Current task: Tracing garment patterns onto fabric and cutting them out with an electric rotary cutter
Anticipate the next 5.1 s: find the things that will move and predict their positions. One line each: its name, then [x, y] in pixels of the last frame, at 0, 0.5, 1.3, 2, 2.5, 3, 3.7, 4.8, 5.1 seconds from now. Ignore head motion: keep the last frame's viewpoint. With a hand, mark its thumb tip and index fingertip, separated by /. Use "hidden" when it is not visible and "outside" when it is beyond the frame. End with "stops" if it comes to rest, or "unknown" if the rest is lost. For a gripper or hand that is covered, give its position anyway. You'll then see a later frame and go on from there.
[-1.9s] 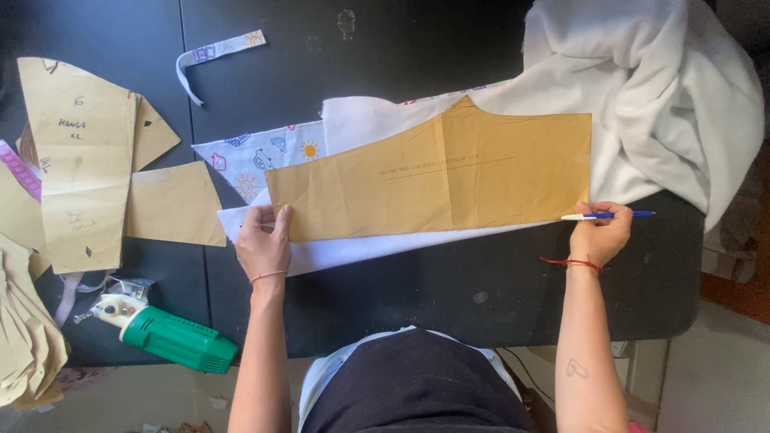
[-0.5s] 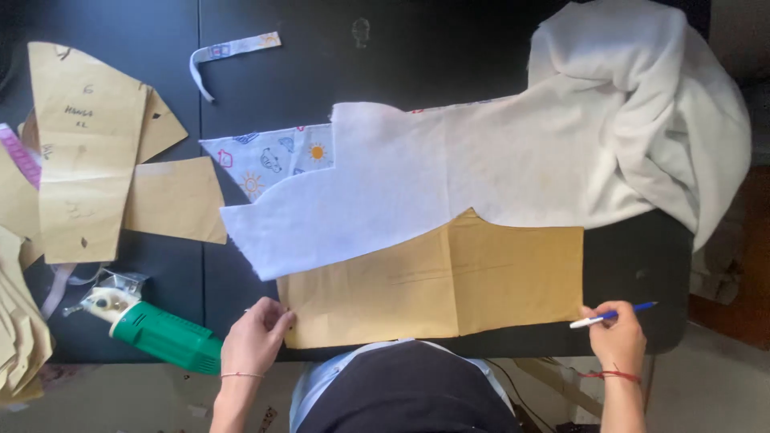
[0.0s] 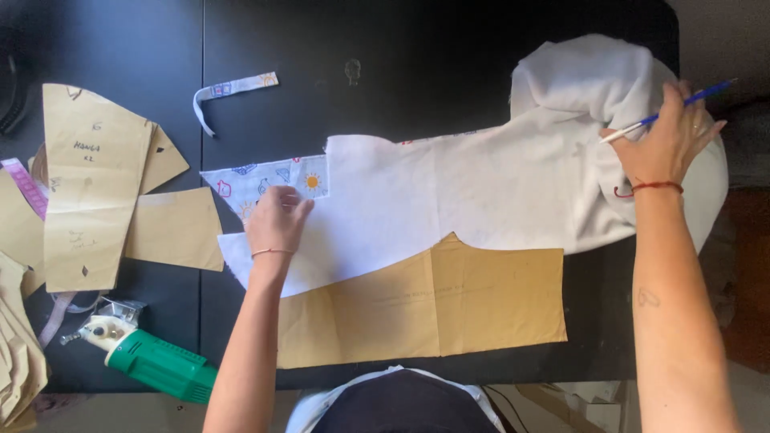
brown paper trouser pattern: [433, 303] [433, 303] [433, 303] [433, 303] [457, 220] [437, 208] [427, 207] [425, 208] [417, 208]
blue and white pen: [665, 113] [721, 141] [675, 103] [564, 262] [602, 182] [570, 168] [553, 165] [561, 165] [563, 169]
white fleece fabric with printed side: [487, 186] [494, 203] [488, 190] [480, 182] [496, 142] stops
left hand: [308, 202]/[296, 196] [349, 208]/[323, 199] [343, 182]/[328, 169] [295, 212]/[272, 208] [252, 199]/[251, 194] [293, 241]/[270, 234] [278, 246]/[262, 251] [426, 221]/[430, 205] [460, 241]/[461, 183]
right hand: [601, 134]/[664, 87] [704, 133]/[724, 110] [657, 118]/[672, 90] [537, 258]/[555, 244] [588, 172]/[597, 169] [554, 162]/[561, 159] [540, 158]/[547, 155] [539, 153]/[552, 155] [550, 158]/[557, 156]

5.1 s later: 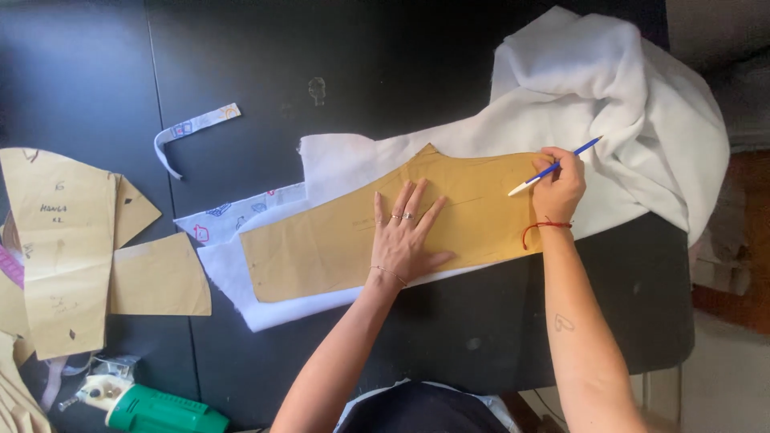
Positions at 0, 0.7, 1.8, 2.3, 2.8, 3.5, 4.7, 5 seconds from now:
blue and white pen: [555, 166] [559, 233] [587, 258] [515, 208] [432, 186] [426, 189] [244, 227] [277, 228]
left hand: [450, 256]/[444, 197] [456, 259]/[452, 197] [558, 245]/[545, 175] [425, 167]/[424, 156] [419, 164]/[417, 155] [377, 256]/[346, 221] [325, 289]/[298, 271] [320, 276]/[276, 252]
right hand: [539, 154]/[546, 152] [542, 219]/[552, 201] [561, 232]/[576, 227] [498, 188]/[501, 179] [414, 178]/[418, 167] [409, 184]/[412, 168] [227, 239]/[230, 233] [256, 235]/[256, 228]

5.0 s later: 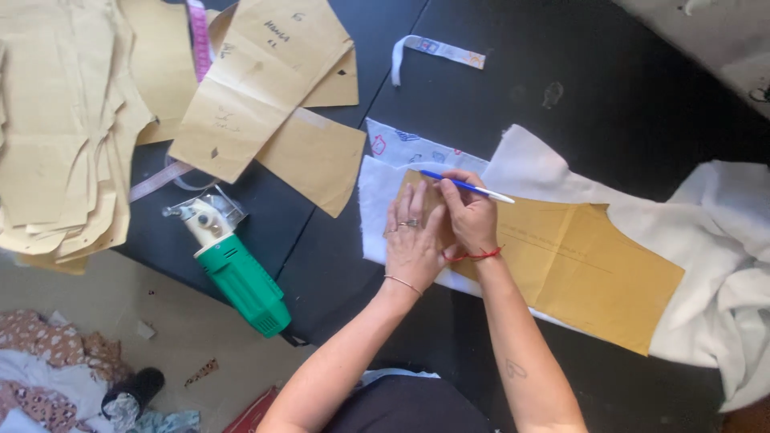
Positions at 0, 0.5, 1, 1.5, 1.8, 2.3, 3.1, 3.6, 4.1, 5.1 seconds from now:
brown paper trouser pattern: [547, 253] [547, 253] [547, 253] [547, 253] [547, 253] [547, 253] [547, 253] [547, 253] [547, 253] [617, 309]
blue and white pen: [467, 186] [619, 222] [628, 243] [679, 285] [702, 305] [655, 338] [449, 258] [560, 290] [665, 348] [627, 416]
left hand: [453, 248]/[446, 205] [463, 248]/[453, 205] [578, 266]/[600, 226] [575, 269]/[595, 226] [624, 288]/[633, 269] [639, 343]/[669, 291] [403, 236]/[411, 239] [402, 236]/[417, 238] [409, 238]/[421, 239] [538, 303]/[586, 290]
right hand: [444, 181]/[444, 174] [606, 211]/[606, 208] [637, 225]/[637, 223] [691, 267]/[692, 267] [723, 289]/[722, 287] [692, 328]/[697, 323] [445, 277]/[439, 269] [549, 309]/[545, 303] [657, 359]/[657, 349] [670, 432]/[683, 399]

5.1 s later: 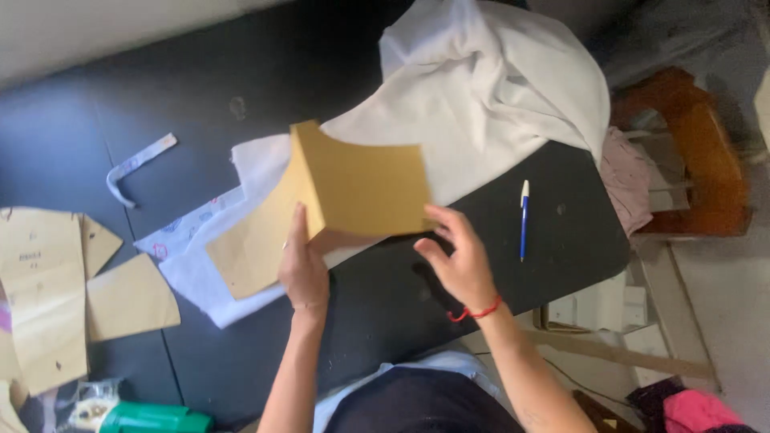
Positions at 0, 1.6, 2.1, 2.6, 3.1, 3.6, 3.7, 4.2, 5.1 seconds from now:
brown paper trouser pattern: [327, 202] outside outside outside hidden hidden hidden hidden hidden
green electric rotary cutter: [138, 417] [138, 417] [138, 417] [138, 417] [138, 417] [178, 412] [174, 413] [434, 354] [547, 250]
left hand: [296, 246]/[300, 211] outside unknown
right hand: [419, 245]/[427, 211] outside outside outside outside outside outside [400, 386]/[409, 353] [524, 247]/[540, 235]

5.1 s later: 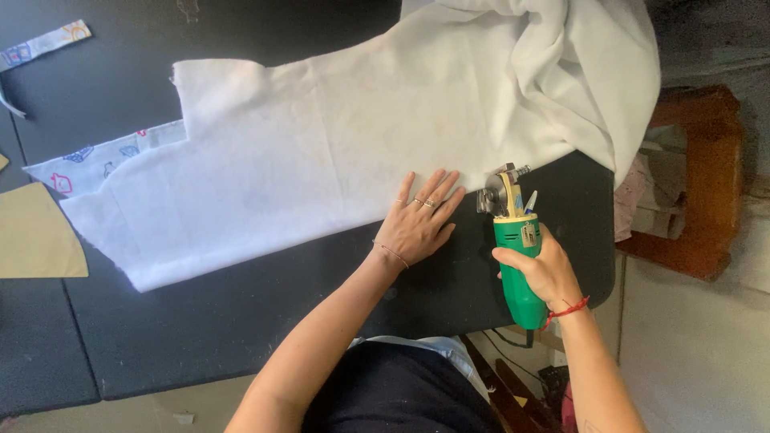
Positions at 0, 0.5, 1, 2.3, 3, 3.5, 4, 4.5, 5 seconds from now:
green electric rotary cutter: [517, 250] [506, 205] [491, 143] [499, 50] [404, 46] [361, 53] [345, 60] [264, 7] [229, 325]
left hand: [454, 226]/[466, 189] [450, 222]/[463, 184] [450, 219]/[460, 180] [417, 143]/[436, 126] [422, 147]/[437, 125] [422, 143]/[435, 124] [423, 144]/[435, 129] [425, 144]/[437, 128] [147, 286]/[128, 269]
right hand: [496, 250]/[517, 237] [481, 214]/[504, 202] [461, 161]/[487, 149] [532, 92]/[507, 68] [456, 90]/[444, 67] [417, 94]/[409, 74] [380, 110]/[392, 78] [321, 65]/[335, 18] [279, 326]/[291, 289]

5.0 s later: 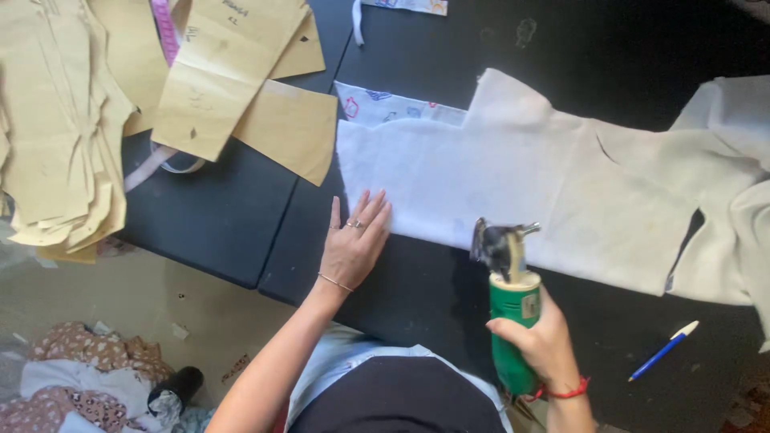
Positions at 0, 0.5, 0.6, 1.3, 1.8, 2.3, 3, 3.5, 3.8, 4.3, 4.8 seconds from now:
white fleece fabric with printed side: [571, 198] [571, 198] [571, 198] [571, 198] [571, 198] [571, 198] [571, 198] [571, 198] [571, 198] [571, 198] [476, 198]
green electric rotary cutter: [513, 307] [364, 302] [358, 296] [339, 239] [352, 182] [352, 139] [353, 223] [421, 245] [439, 299] [526, 390] [619, 421]
small white fabric scrap: hidden hidden hidden hidden [321, 142] [317, 139] [146, 274] outside hidden hidden hidden
left hand: [390, 227]/[394, 208] [335, 208]/[324, 216] [333, 207]/[323, 216] [324, 207]/[321, 208] [316, 204]/[312, 205] [315, 207]/[310, 207] [78, 278]/[87, 279] outside outside [405, 279]/[423, 239] [329, 227]/[343, 215]
right hand: [494, 323]/[504, 296] [339, 299]/[369, 295] [333, 293]/[365, 291] [304, 223]/[343, 236] [308, 166]/[351, 178] [308, 125]/[351, 138] [342, 223]/[346, 224] [410, 250]/[405, 250] [419, 302]/[430, 292] [504, 386]/[518, 378] outside/[610, 407]

